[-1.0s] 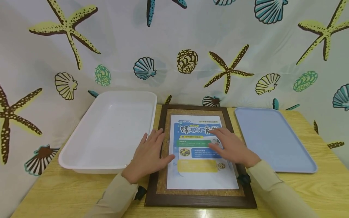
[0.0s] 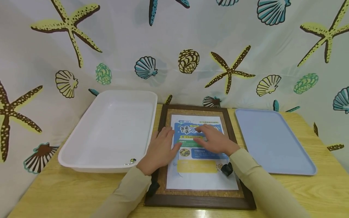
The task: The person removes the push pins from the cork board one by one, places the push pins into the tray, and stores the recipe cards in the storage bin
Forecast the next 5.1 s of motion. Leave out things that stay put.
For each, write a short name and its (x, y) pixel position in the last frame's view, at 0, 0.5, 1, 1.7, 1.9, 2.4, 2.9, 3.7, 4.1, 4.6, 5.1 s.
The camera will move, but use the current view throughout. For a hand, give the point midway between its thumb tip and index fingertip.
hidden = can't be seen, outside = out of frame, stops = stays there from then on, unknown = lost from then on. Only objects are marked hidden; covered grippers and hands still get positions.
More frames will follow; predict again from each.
right hand: (183, 132) (181, 129) (176, 124) (175, 123) (174, 123) (174, 123) (174, 121) (171, 121) stops

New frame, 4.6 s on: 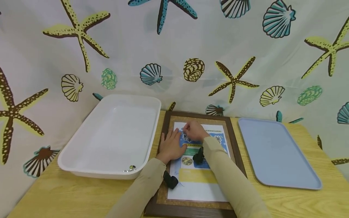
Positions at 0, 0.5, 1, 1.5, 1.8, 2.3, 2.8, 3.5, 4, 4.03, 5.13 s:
small light-blue push pin: (183, 130) (183, 130) (184, 130) (190, 132) (201, 134) (214, 136) (233, 140) (252, 146) (253, 147) (253, 147) hidden
right hand: (174, 128) (172, 129) (175, 128) (181, 130) (191, 131) (202, 134) (220, 135) (237, 142) (238, 143) (238, 142) (228, 139)

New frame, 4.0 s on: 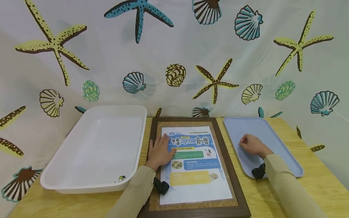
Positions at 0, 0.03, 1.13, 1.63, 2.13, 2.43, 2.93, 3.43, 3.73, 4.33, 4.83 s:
laminated recipe card: (191, 160) (191, 160) (191, 160) (191, 160) (191, 160) (191, 160) (191, 160) (192, 160) (192, 159) (192, 157) (193, 153)
right hand: (225, 141) (225, 141) (215, 139) (208, 137) (202, 138) (201, 139) (204, 138) (202, 137) (198, 138) (200, 140) (202, 138)

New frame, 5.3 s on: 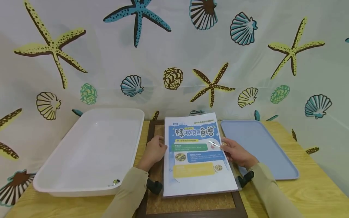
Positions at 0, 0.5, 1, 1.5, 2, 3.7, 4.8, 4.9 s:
laminated recipe card: (196, 152) (193, 148) (184, 143) (165, 138) (140, 139) hidden (107, 150) (107, 150)
left hand: (157, 138) (154, 134) (147, 131) (128, 127) (109, 130) unknown
right hand: (204, 139) (204, 135) (195, 130) (179, 126) (161, 127) (135, 128) (137, 129) (139, 129)

